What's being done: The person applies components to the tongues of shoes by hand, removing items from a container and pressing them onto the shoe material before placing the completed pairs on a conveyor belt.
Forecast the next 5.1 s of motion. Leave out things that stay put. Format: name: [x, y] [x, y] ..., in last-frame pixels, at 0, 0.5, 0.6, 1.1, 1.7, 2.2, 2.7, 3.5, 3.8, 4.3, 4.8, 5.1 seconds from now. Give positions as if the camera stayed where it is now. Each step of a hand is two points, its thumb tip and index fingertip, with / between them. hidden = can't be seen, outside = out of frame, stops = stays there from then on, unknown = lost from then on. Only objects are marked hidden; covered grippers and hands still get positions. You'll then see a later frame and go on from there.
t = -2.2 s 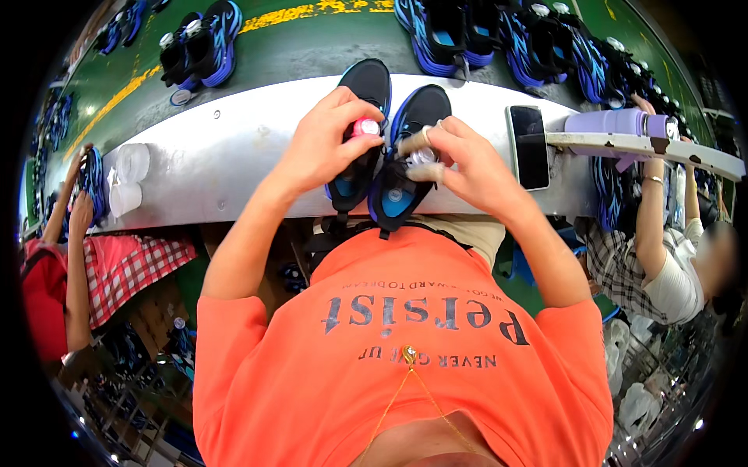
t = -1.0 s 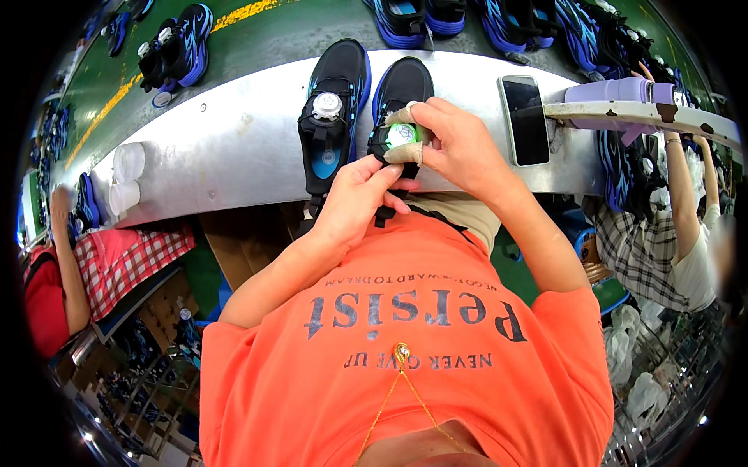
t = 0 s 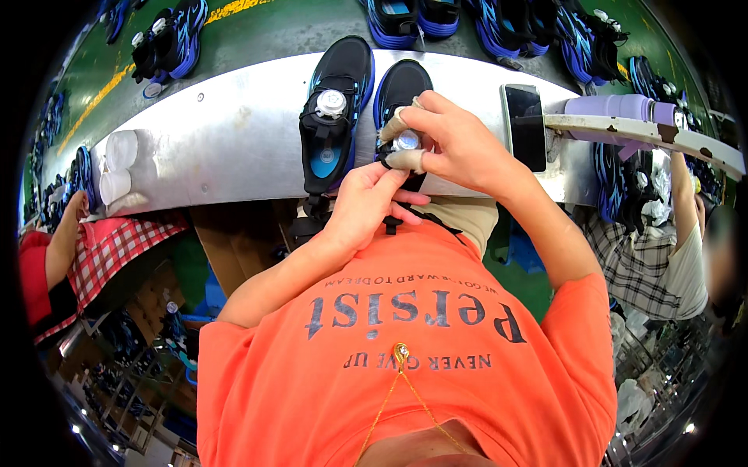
black and blue sneaker with dial: [335, 112] [335, 112] [335, 112] [335, 112] [318, 115] [333, 146] [340, 148] [334, 147] [330, 127] [338, 112] [330, 117] [332, 116]
black and blue sneaker with dial: [403, 131] [400, 125] [401, 125] [398, 127] [385, 147] stops
left hand: [407, 165]/[418, 172] [402, 154]/[414, 164] [401, 154]/[413, 163] [396, 159]/[413, 162] [315, 132]/[308, 117] [326, 157]/[336, 114] [342, 138]/[344, 97] [325, 144]/[343, 118] [297, 167]/[320, 169] [325, 137]/[346, 141] [323, 137]/[343, 143] [320, 139]/[338, 144]
right hand: [409, 162]/[394, 137] [405, 154]/[399, 124] [409, 150]/[408, 117] [397, 152]/[402, 121] [372, 55]/[363, 36] [298, 77]/[298, 63] [308, 77]/[304, 64] [317, 73]/[305, 61] [343, 92]/[330, 75] [345, 129]/[338, 105] [353, 132]/[328, 101] [352, 128]/[341, 104]

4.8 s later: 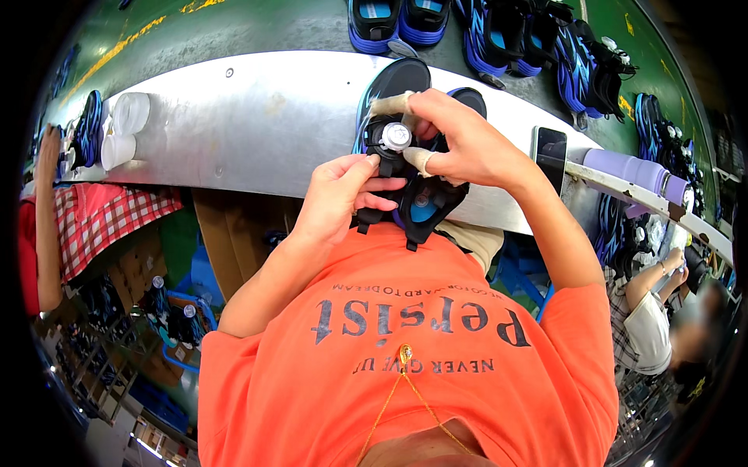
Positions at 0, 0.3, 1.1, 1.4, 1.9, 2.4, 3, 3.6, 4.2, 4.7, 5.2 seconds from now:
black and blue sneaker with dial: [387, 138] [388, 137] [393, 128] [398, 122] [399, 118] [177, 18] outside stops
black and blue sneaker with dial: [439, 172] [439, 172] [445, 162] [440, 165] [442, 162] [236, 16] outside stops
black and blue sneaker with dial: [373, 22] [373, 22] [373, 22] [373, 22] [373, 22] [373, 22] outside [369, 111] [352, 133] stops
black and blue sneaker with dial: [424, 20] [424, 20] [424, 20] [424, 20] [424, 20] [424, 20] outside [416, 146] [421, 147] [458, 156] [454, 161]
black and blue sneaker with dial: [489, 39] [489, 39] [489, 39] [489, 39] [489, 39] [465, 2] [540, 4] [535, 12] stops
black and blue sneaker with dial: [533, 39] [533, 39] [533, 39] [533, 39] [533, 39] [523, 6] [575, 15] [577, 32] stops
left hand: [373, 154]/[388, 163] [370, 156]/[384, 164] [411, 206]/[415, 146] [398, 187]/[425, 144] [402, 188]/[422, 146] [198, 51]/[192, 25] [368, 25]/outside [344, 164]/[356, 134] [416, 151]/[410, 143] [448, 123]/[441, 121] [473, 176]/[463, 188]
right hand: [411, 160]/[390, 121] [407, 154]/[399, 126] [439, 190]/[442, 159] [476, 149]/[470, 125] [468, 166]/[471, 132] [457, 52]/[483, 12] [526, 33]/[538, 16] [449, 146]/[419, 105] [448, 153]/[432, 93] [483, 167]/[471, 133] [490, 166]/[481, 140]

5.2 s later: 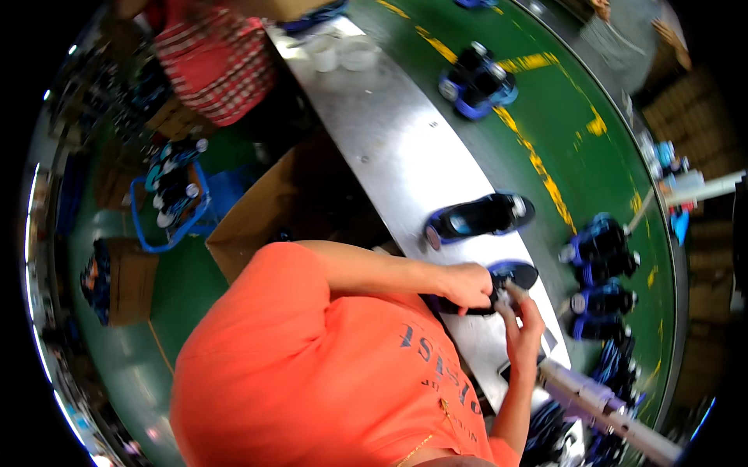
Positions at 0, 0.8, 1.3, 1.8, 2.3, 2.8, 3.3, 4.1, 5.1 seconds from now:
black and blue sneaker with dial: [479, 219] [483, 226] [485, 250] [484, 263] [488, 268] [490, 266] [498, 278] stops
black and blue sneaker with dial: [485, 288] [488, 306] [488, 306] [488, 306] [488, 306] [498, 309] [520, 316] [522, 324] [524, 328]
left hand: [487, 306]/[473, 310] [479, 214]/[479, 207] [496, 254]/[476, 253] [496, 268]/[486, 276] [504, 284]/[483, 287] [511, 284]/[520, 279] [505, 338]/[495, 345] [512, 332]/[506, 344] [506, 337]/[502, 347]
right hand: [501, 309]/[509, 289] [503, 237]/[512, 200] [501, 264]/[505, 237] [507, 270]/[514, 248] [522, 279]/[528, 263] [506, 328]/[518, 311] [519, 326]/[528, 312] [515, 337]/[526, 321] [516, 341]/[526, 323]

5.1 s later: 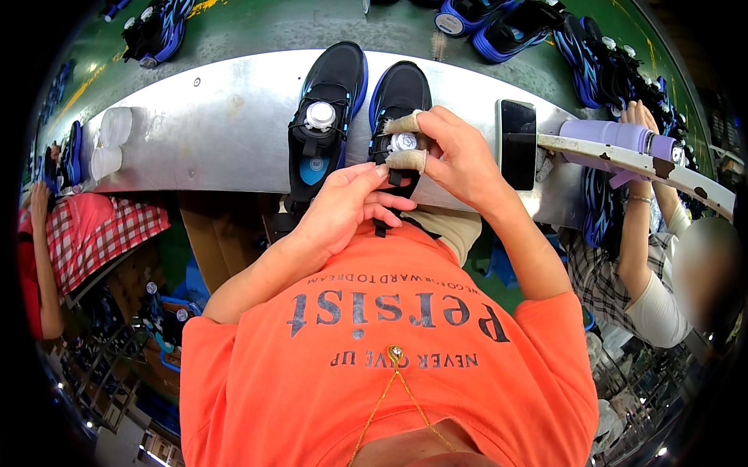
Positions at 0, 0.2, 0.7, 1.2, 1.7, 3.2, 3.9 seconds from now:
left hand: [384, 167]/[402, 173] [378, 173]/[397, 192] [389, 172]/[403, 183] [393, 168]/[403, 178] [373, 160]/[384, 172] [384, 169]/[399, 168] [394, 163]/[407, 165]
right hand: [402, 158]/[392, 129] [426, 136]/[412, 105] [412, 162]/[402, 130] [418, 126]/[416, 103] [411, 116]/[404, 91] [388, 167]/[385, 136] [411, 158]/[406, 124]

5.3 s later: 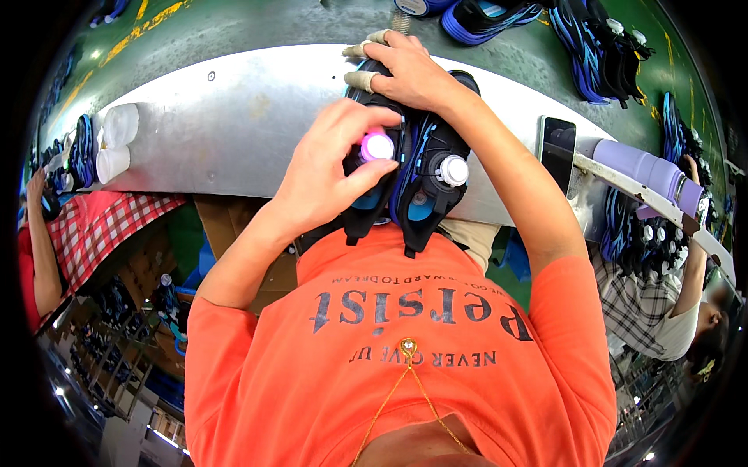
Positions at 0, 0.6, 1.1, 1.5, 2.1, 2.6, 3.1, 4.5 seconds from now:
black and blue sneaker with dial: [374, 152] [372, 154] [373, 151] [367, 150] [376, 138] [375, 140] [375, 142] [398, 111]
black and blue sneaker with dial: [436, 166] [436, 166] [436, 166] [436, 166] [436, 166] [436, 166] [436, 166] [451, 153]
black and blue sneaker with dial: [421, 5] [421, 5] [421, 5] [421, 5] [421, 5] [421, 5] [421, 5] outside
black and blue sneaker with dial: [487, 19] [487, 19] [487, 19] [487, 19] [487, 19] [487, 19] [487, 19] outside
left hand: [382, 167]/[396, 124] [365, 167]/[376, 135] [339, 188]/[354, 192] [364, 206]/[375, 208] [356, 162]/[379, 162] [359, 157]/[379, 160] [361, 160]/[382, 162] [412, 178]/[427, 123]
right hand: [353, 81]/[355, 51] [356, 80]/[356, 49] [413, 132]/[374, 102] [403, 136]/[377, 108] [380, 158]/[371, 130] [380, 157]/[369, 131] [383, 156]/[364, 124] outside

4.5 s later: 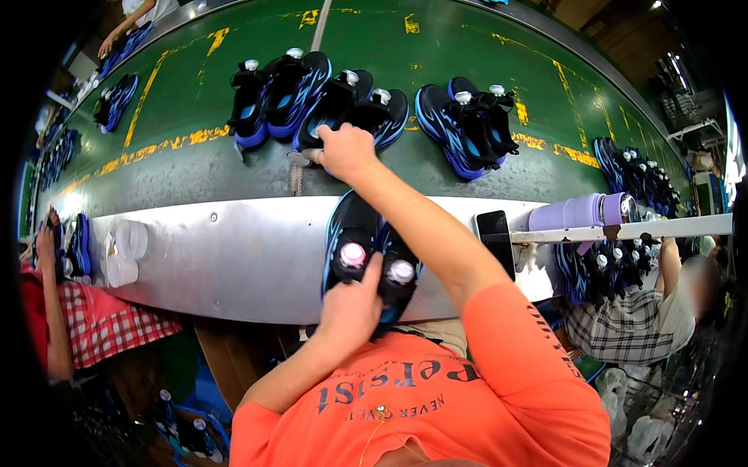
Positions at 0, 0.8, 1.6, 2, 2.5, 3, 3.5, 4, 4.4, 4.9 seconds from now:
black and blue sneaker with dial: [351, 248] [329, 109] stops
black and blue sneaker with dial: [397, 271] [361, 121] stops
black and blue sneaker with dial: [250, 105] [262, 82] [323, 248] [331, 255] stops
black and blue sneaker with dial: [296, 93] [298, 88] [369, 268] [382, 271] [400, 268] [410, 267] [417, 270] [416, 270] [422, 268] [424, 269]
black and blue sneaker with dial: [331, 111] [441, 100] [441, 100] [441, 100] [441, 100] [441, 100] [441, 100] [441, 100] [441, 100] hidden
black and blue sneaker with dial: [379, 119] [473, 120] stops
left hand: [374, 297]/[376, 252] [266, 118]/[265, 103] [309, 316]/[310, 293] [334, 274]/[334, 267] [349, 259]/[348, 256] [382, 282]/[384, 289] [397, 285]/[397, 294] [413, 293]/[421, 291] [417, 291]/[426, 290] [422, 292]/[430, 291]
right hand: [313, 154]/[329, 136] [437, 223]/[440, 206] [359, 257]/[328, 237] [376, 287]/[356, 249] [387, 279]/[378, 258] [401, 275]/[388, 256] [401, 281]/[391, 259] [425, 277]/[417, 255] [427, 289]/[417, 262] [427, 285]/[422, 263]

